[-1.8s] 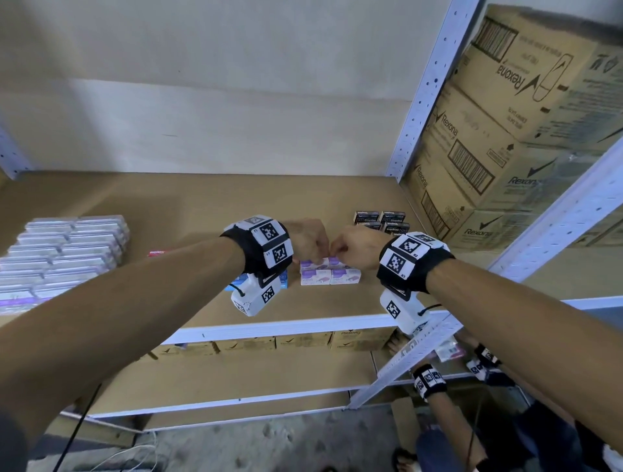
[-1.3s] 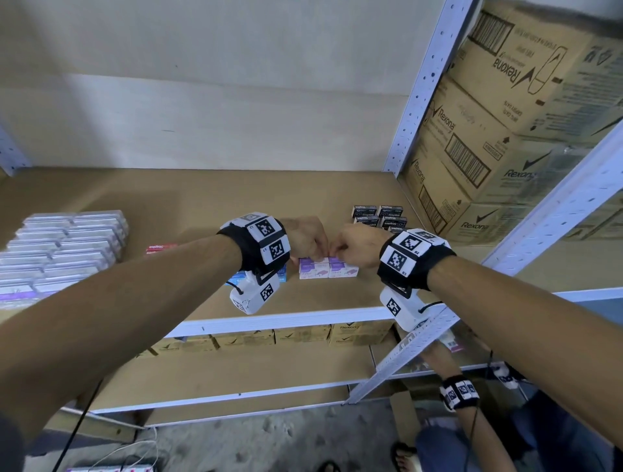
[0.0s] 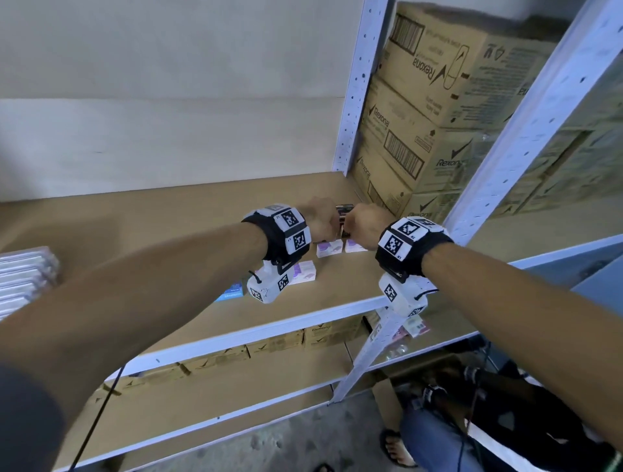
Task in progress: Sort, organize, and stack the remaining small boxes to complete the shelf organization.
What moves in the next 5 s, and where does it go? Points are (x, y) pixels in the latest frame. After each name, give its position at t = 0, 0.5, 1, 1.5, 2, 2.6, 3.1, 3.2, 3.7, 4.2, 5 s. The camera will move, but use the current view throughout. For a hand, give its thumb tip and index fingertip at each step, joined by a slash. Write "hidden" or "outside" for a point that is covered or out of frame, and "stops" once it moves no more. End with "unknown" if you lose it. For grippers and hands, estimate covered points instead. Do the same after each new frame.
purple and white small box: (329, 248) (331, 249) (332, 249) (297, 245) (264, 263) (268, 267) (269, 266) (269, 267) (272, 266) (273, 266) hidden
purple and white small box: (354, 246) (354, 246) (352, 246) (323, 239) (295, 257) (296, 262) stops
left hand: (327, 234)/(330, 238) (336, 233)/(337, 230) (332, 235)/(331, 236) (298, 236)/(298, 236) (266, 257)/(271, 258) (274, 260)/(280, 264) (275, 262)/(278, 265) (276, 261)/(278, 264) (276, 280)/(279, 266) (276, 280)/(279, 267) (325, 229)/(322, 223)
right hand: (355, 228)/(354, 231) (356, 235)/(353, 235) (360, 235)/(350, 237) (325, 227)/(318, 232) (297, 244)/(288, 250) (298, 251)/(288, 261) (295, 251)/(285, 260) (293, 251)/(285, 259) (301, 281)/(294, 267) (300, 279)/(292, 266) (350, 222)/(350, 220)

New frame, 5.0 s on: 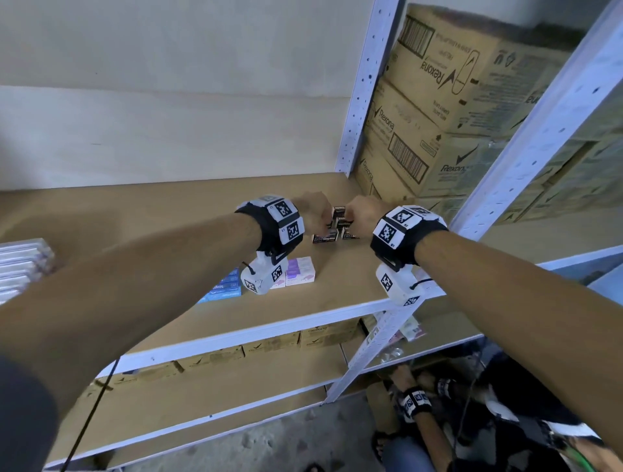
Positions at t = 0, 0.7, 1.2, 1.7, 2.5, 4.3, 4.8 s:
small black box: (324, 238) (325, 238) (325, 240) (325, 240) (335, 265) stops
small black box: (349, 236) (348, 235) (348, 236) (351, 235) (357, 264) stops
left hand: (327, 231)/(324, 225) (329, 228)/(328, 223) (326, 230)/(328, 227) (327, 228)/(321, 230) (330, 257)/(329, 258) (325, 214)/(330, 223) (324, 218)/(324, 211)
right hand: (351, 224)/(352, 222) (354, 229)/(352, 225) (355, 228)/(353, 224) (360, 229)/(354, 227) (370, 257)/(359, 256) (363, 214)/(355, 209) (352, 213)/(347, 207)

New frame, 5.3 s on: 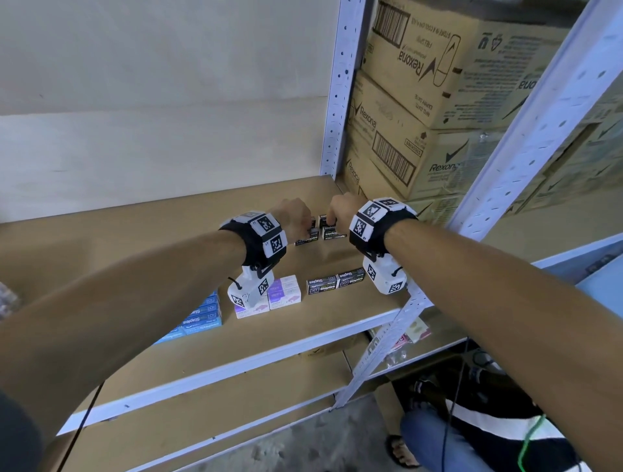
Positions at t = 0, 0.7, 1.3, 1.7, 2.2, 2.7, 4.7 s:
small black box: (307, 239) (314, 246) (320, 274) (321, 277) stops
small black box: (334, 234) (340, 238) (346, 266) (348, 269) stops
left hand: (303, 231)/(304, 229) (309, 239)/(315, 242) (316, 267)/(319, 264) (320, 266)/(320, 270) (330, 278)/(322, 274) (325, 281)/(318, 276) (309, 212)/(308, 203)
right hand: (338, 224)/(334, 220) (346, 227)/(340, 223) (348, 257)/(343, 254) (345, 256)/(346, 256) (352, 272)/(345, 266) (357, 278)/(344, 268) (329, 200)/(327, 200)

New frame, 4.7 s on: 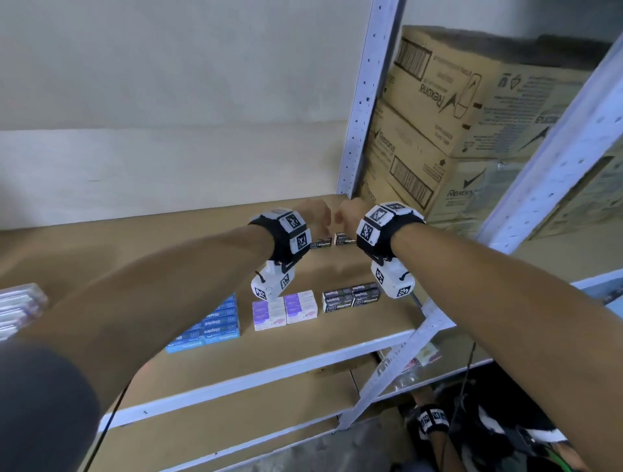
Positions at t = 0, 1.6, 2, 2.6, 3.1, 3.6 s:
small black box: (321, 242) (329, 266) (333, 283) (336, 288) stops
small black box: (345, 238) hidden (360, 278) (361, 282) stops
left hand: (328, 229)/(326, 220) (330, 253)/(333, 252) (329, 272)/(328, 271) (337, 279)/(340, 281) (332, 283)/(329, 286) (340, 282)/(344, 282)

